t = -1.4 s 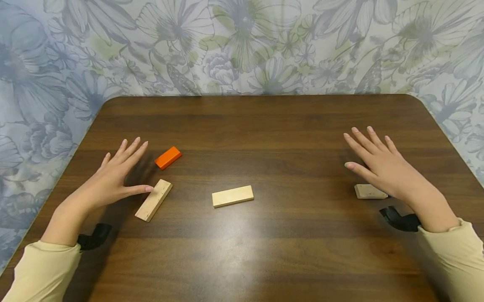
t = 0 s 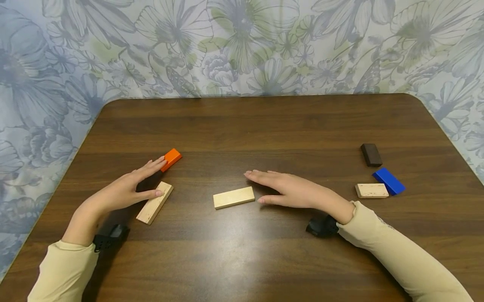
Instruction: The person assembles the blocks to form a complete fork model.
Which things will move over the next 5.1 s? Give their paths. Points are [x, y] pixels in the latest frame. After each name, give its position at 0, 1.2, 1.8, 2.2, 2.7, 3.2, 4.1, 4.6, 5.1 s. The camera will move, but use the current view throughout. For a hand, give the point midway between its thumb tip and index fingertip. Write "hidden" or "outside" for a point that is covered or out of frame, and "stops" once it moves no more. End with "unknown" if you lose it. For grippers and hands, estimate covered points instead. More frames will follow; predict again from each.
long plain light wooden block: [234, 197] [234, 197] [238, 194] [249, 178] [250, 172] [257, 181] [265, 183] stops
right hand: [246, 188] [236, 195] [242, 185] [253, 169] [256, 165] stops

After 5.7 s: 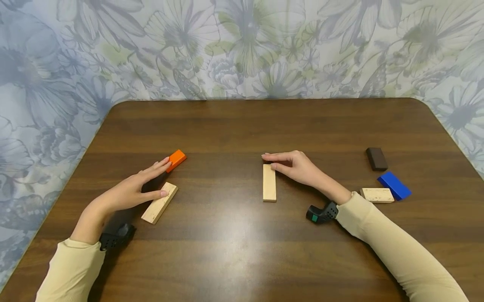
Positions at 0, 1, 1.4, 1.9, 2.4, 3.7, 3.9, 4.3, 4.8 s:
long speckled light wooden block: [160, 203] [160, 203] [160, 203] [160, 203] [160, 203] [176, 190] [188, 179] [233, 156] [265, 149]
left hand: [163, 178] [164, 178] [160, 176] [162, 200] [154, 207] [157, 195] [170, 184] [215, 159] [248, 150]
right hand: [261, 162] [264, 194] stops

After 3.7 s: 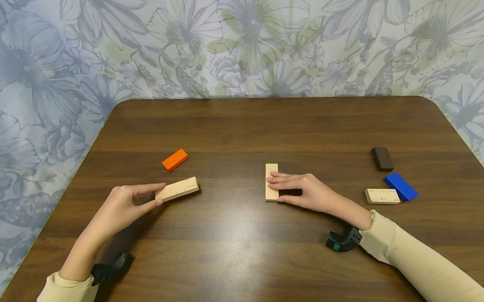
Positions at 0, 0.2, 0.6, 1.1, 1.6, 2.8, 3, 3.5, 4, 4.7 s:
long speckled light wooden block: [178, 189] [190, 179] [235, 156] [268, 148] [268, 155] [271, 159] stops
short speckled light wooden block: [383, 196] [383, 196] [383, 196] [383, 196] [383, 196] [383, 196] [383, 196] [383, 196] [383, 196] [356, 190]
left hand: [159, 194] [172, 183] [217, 158] [250, 150] [253, 155] [269, 169] stops

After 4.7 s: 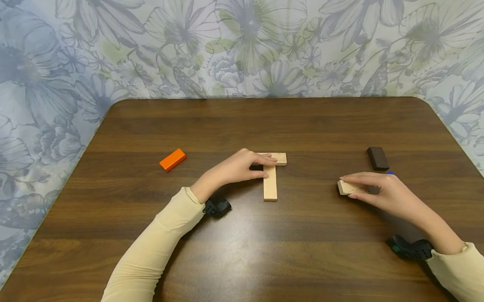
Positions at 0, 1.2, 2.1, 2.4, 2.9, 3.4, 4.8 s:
short speckled light wooden block: [353, 188] [275, 222] [271, 218] [270, 217] [270, 217] [270, 215] [267, 213]
right hand: [341, 189] [267, 225] [274, 206] [273, 207] [269, 220] [268, 220] [262, 213]

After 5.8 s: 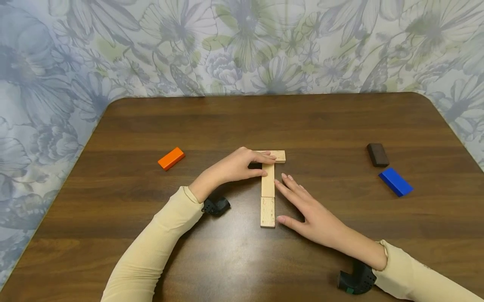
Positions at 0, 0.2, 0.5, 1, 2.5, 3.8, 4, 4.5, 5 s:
dark brown block: [377, 154] [377, 154] [377, 154] [377, 154] [375, 150] [286, 136] [284, 137] stops
right hand: [271, 199] [289, 181] [339, 150] [375, 147] [372, 149] [283, 133] [280, 134] [278, 136] [276, 137]

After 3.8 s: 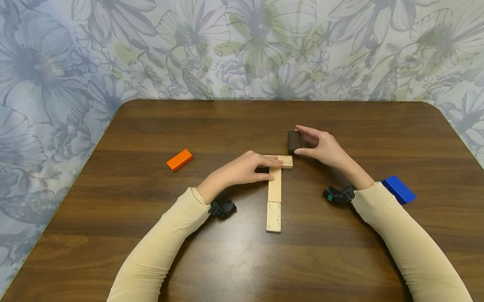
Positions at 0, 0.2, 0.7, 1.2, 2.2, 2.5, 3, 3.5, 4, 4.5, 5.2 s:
right hand: [290, 139] [288, 140] [285, 142] [284, 143] [307, 140] [345, 148] [390, 172] [389, 179] [392, 181] [392, 183] [392, 187]

